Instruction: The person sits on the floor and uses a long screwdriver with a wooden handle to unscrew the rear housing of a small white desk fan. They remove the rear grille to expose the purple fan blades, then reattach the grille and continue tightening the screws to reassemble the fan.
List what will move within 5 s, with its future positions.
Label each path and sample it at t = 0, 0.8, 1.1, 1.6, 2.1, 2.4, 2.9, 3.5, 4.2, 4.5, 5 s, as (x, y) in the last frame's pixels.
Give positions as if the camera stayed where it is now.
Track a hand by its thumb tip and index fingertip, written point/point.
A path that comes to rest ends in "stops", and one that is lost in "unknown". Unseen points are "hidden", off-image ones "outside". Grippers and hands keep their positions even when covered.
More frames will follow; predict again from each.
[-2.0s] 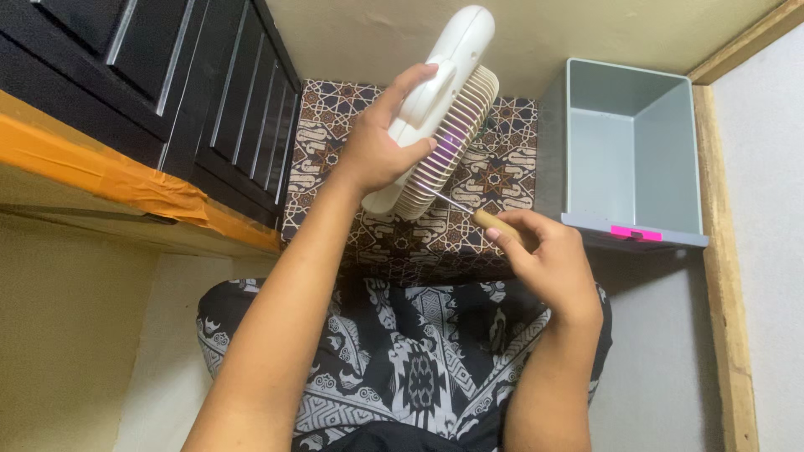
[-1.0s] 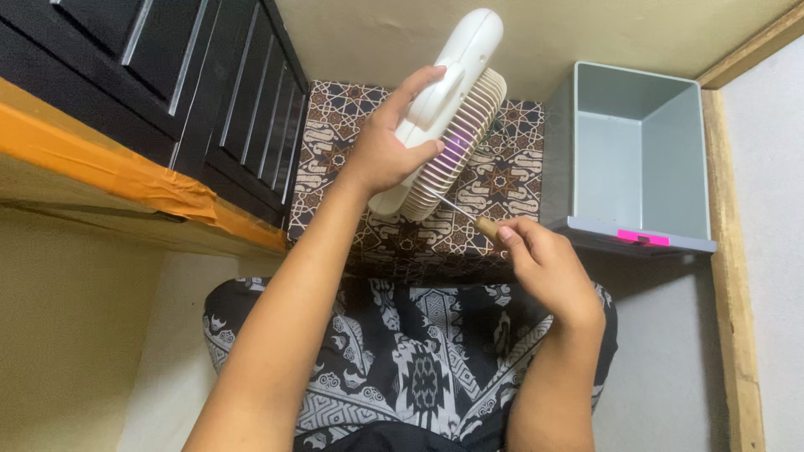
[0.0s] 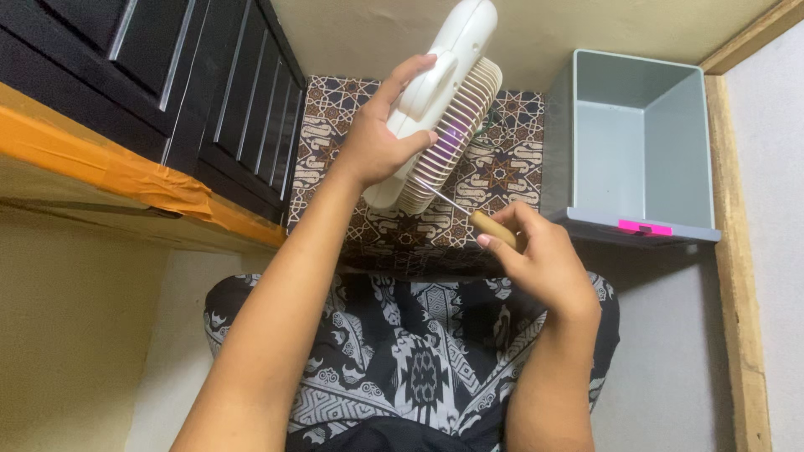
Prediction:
small white desk fan: (443, 112) (444, 110) (443, 110) (442, 113) (441, 108) (437, 109) (442, 115) (450, 137) (464, 139) (459, 129) (440, 121)
wooden-handled screwdriver: (475, 217) (476, 208) (476, 209) (476, 209) (478, 208) (476, 208) (480, 215) (481, 239) (490, 241) (489, 225) (478, 210)
left hand: (432, 142)/(429, 62) (432, 137)/(431, 58) (431, 136)/(428, 55) (431, 138)/(428, 59) (431, 136)/(430, 56) (428, 136)/(427, 57) (434, 137)/(432, 57) (433, 148)/(431, 69) (442, 150)/(437, 80) (441, 144)/(394, 96) (426, 143)/(388, 106)
right hand: (481, 238)/(495, 227) (484, 222)/(488, 203) (487, 213)/(488, 203) (479, 219)/(485, 206) (494, 226)/(498, 193) (484, 221)/(493, 206) (479, 234)/(492, 205) (494, 272)/(495, 234) (519, 272)/(510, 241) (522, 255)/(525, 222) (512, 237)/(515, 224)

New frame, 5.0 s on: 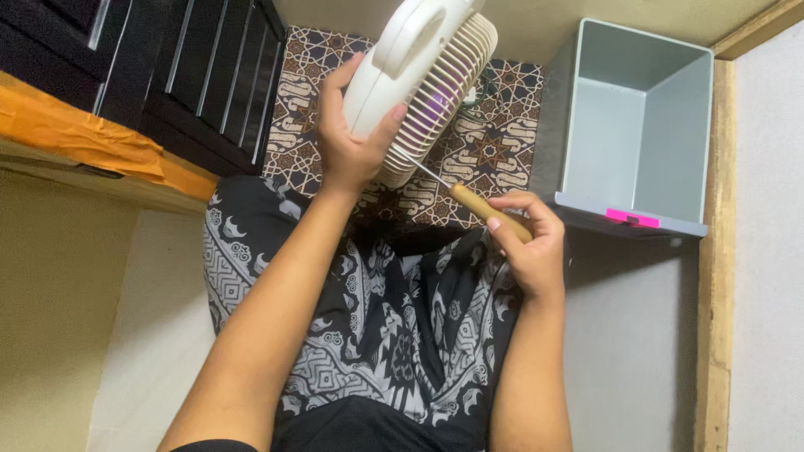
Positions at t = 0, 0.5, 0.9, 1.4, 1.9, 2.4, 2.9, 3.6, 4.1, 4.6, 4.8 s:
small white desk fan: (418, 84) (406, 92) (403, 81) (401, 77) (404, 88) (404, 84) (390, 70) (401, 62) (395, 62) stops
wooden-handled screwdriver: (457, 191) (461, 183) (458, 182) (458, 173) (457, 176) (456, 172) (438, 163) (451, 173) stops
left hand: (400, 109)/(359, 61) (388, 127)/(351, 68) (364, 165)/(333, 108) (360, 165)/(329, 108) (359, 171)/(330, 113) (380, 159)/(322, 106) (370, 142)/(322, 94) (374, 148)/(326, 99) stops
right hand: (492, 222)/(496, 209) (519, 216)/(529, 202) (515, 207)/(512, 205) (517, 216)/(527, 197) (517, 216)/(523, 205) (512, 202)/(519, 194) (499, 204)/(508, 187) (519, 201)/(517, 196) (506, 221)/(529, 218) (497, 205)/(515, 195) (488, 213)/(503, 196)

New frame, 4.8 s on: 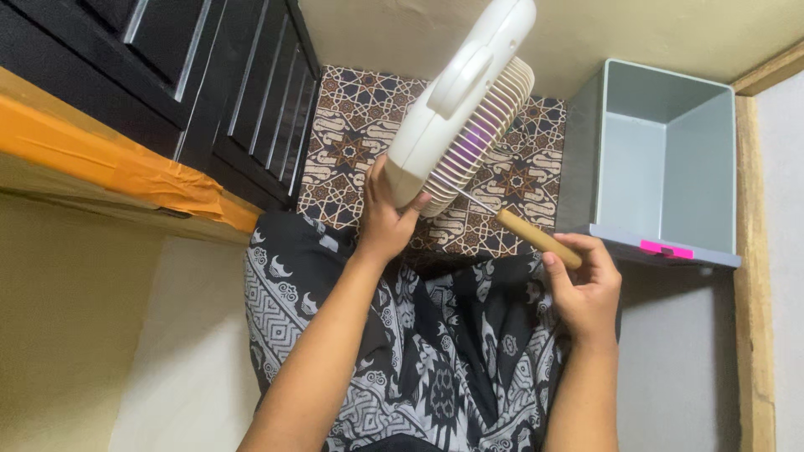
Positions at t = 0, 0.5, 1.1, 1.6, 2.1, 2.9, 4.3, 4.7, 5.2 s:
small white desk fan: (457, 110) (464, 120) (467, 119) (465, 118) (454, 117) (452, 128) (459, 156) stops
wooden-handled screwdriver: (504, 216) (511, 216) (511, 213) (509, 217) (502, 222) (500, 222) (507, 251) (499, 253) (500, 248)
left hand: (431, 194)/(385, 149) (440, 194)/(397, 148) (441, 193)/(391, 151) (440, 191)/(401, 168) (396, 186)/(374, 151) (395, 181)/(388, 158) (387, 220)/(383, 187) (378, 229)/(379, 188) (378, 218)/(380, 188)
right hand: (546, 254)/(560, 238) (568, 255)/(578, 244) (578, 240)/(580, 237) (565, 251)/(569, 239) (562, 245)/(552, 249) (538, 253)/(545, 241) (545, 294)/(560, 280) (542, 293)/(540, 285) (554, 275)/(546, 272)

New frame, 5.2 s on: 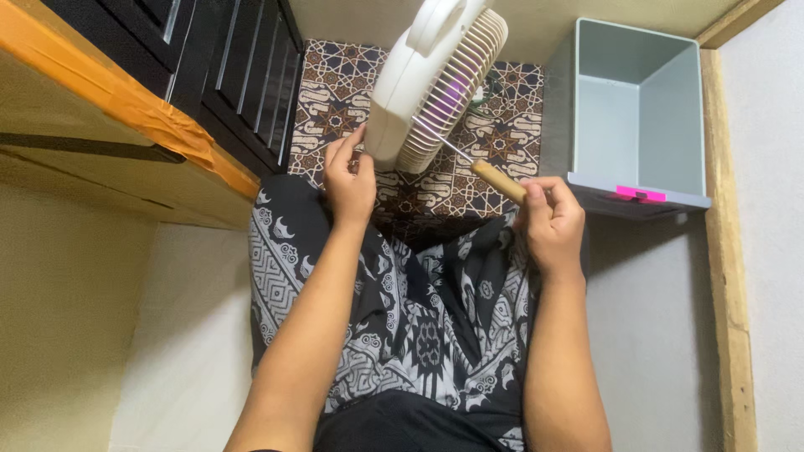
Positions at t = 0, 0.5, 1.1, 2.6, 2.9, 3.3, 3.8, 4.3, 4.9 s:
wooden-handled screwdriver: (479, 167) (477, 163) (475, 152) (477, 156) (475, 154) (487, 159) (459, 188) (456, 176) (449, 186)
left hand: (364, 147)/(364, 114) (377, 143)/(364, 117) (373, 137)/(362, 116) (384, 120)/(364, 112) (400, 122)/(370, 101) stops
right hand: (529, 185)/(522, 186) (522, 184)/(518, 193) (501, 176)/(510, 162) (510, 167)/(516, 156) (499, 182)/(508, 163) (521, 179)/(521, 170) (496, 199)/(501, 191) (487, 194)/(492, 185) (475, 205)/(479, 197)

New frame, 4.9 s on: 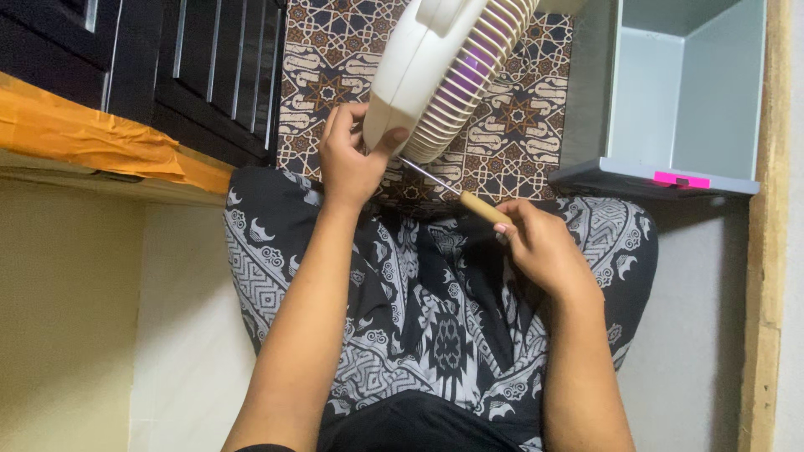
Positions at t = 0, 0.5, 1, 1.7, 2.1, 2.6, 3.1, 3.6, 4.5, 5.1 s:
small white desk fan: (450, 63) (451, 64) (453, 63) (449, 39) (449, 32) (458, 32) (457, 32) (455, 32) (462, 13) (465, 16)
wooden-handled screwdriver: (466, 198) (463, 202) (503, 199) (529, 172) (532, 168) (512, 174) (509, 170) (511, 166) (513, 151) (516, 148)
left hand: (405, 131)/(376, 111) (406, 130)/(376, 113) (410, 134)/(377, 112) (406, 131)/(371, 107) (401, 135)/(373, 111) (380, 116)/(372, 108) (386, 125)/(374, 115) (385, 124)/(373, 113) (426, 112)/(395, 70) (440, 107)/(399, 57)
right hand: (499, 223)/(503, 211) (486, 230)/(494, 213) (540, 217)/(546, 196) (565, 201)/(574, 179) (572, 197)/(581, 173) (550, 220)/(563, 189) (567, 214)/(572, 198) (603, 204)/(577, 192) (602, 183)/(593, 176) (607, 174)/(610, 172)

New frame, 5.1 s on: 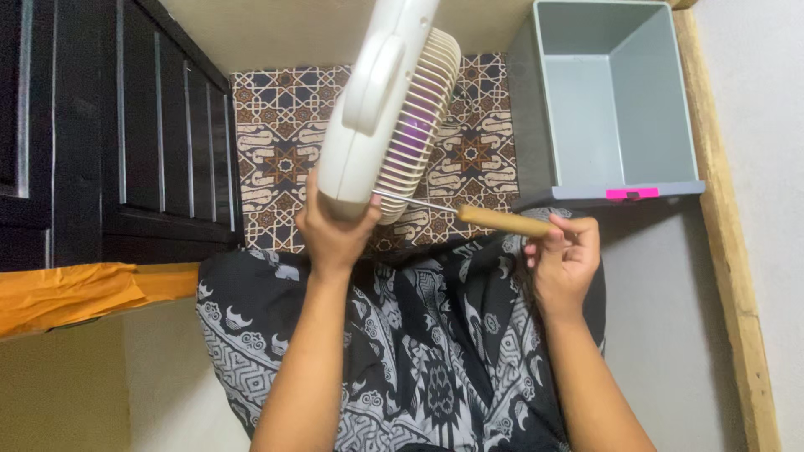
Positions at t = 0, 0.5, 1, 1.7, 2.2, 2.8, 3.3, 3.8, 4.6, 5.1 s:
small white desk fan: (388, 113) (393, 129) (397, 152) (398, 174) (396, 181) (391, 148) (350, 126) (280, 115) (301, 116) (327, 108)
wooden-handled screwdriver: (465, 213) (474, 220) (481, 231) (481, 232) (486, 246) (485, 244) (440, 229) (370, 208) (383, 199) (413, 204)
left hand: (382, 198)/(335, 155) (390, 216)/(328, 179) (378, 249)/(339, 228) (372, 272)/(350, 253) (375, 287)/(350, 266) (385, 259)/(319, 213) (352, 228)/(302, 200) (318, 230)/(187, 192) (312, 208)/(218, 188) (361, 215)/(252, 195)
right hand: (552, 230)/(555, 224) (575, 241)/(564, 212) (579, 270)/(585, 255) (581, 271)/(578, 255) (582, 292)/(599, 262) (586, 277)/(593, 255) (531, 274)/(554, 253) (482, 245)/(506, 221) (486, 227)/(520, 219) (502, 225)/(556, 222)

